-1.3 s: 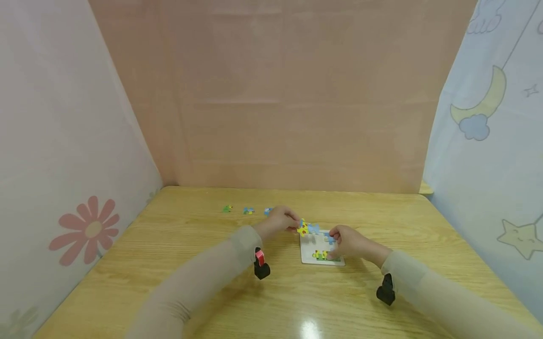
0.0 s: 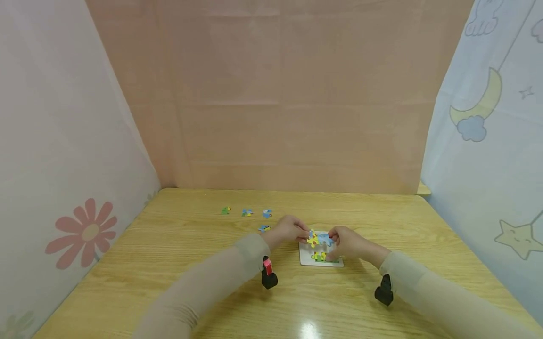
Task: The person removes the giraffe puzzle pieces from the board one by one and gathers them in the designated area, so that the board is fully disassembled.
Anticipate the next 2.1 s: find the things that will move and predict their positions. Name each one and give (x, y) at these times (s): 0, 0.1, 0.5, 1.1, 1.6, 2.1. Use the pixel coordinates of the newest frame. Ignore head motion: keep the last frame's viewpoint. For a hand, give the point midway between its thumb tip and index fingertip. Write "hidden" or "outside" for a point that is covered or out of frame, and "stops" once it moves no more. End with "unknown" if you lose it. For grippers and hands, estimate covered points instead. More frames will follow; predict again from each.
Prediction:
yellow and blue giraffe body puzzle piece: (312, 239) (314, 240) (317, 245) (318, 246) (315, 244) (294, 233)
left hand: (315, 237) (316, 239) (318, 243) (319, 244) (316, 240) (294, 231)

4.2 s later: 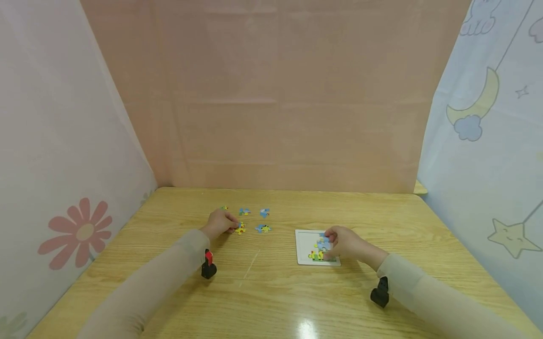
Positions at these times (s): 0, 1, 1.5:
left hand: (240, 227) (268, 226) (290, 234)

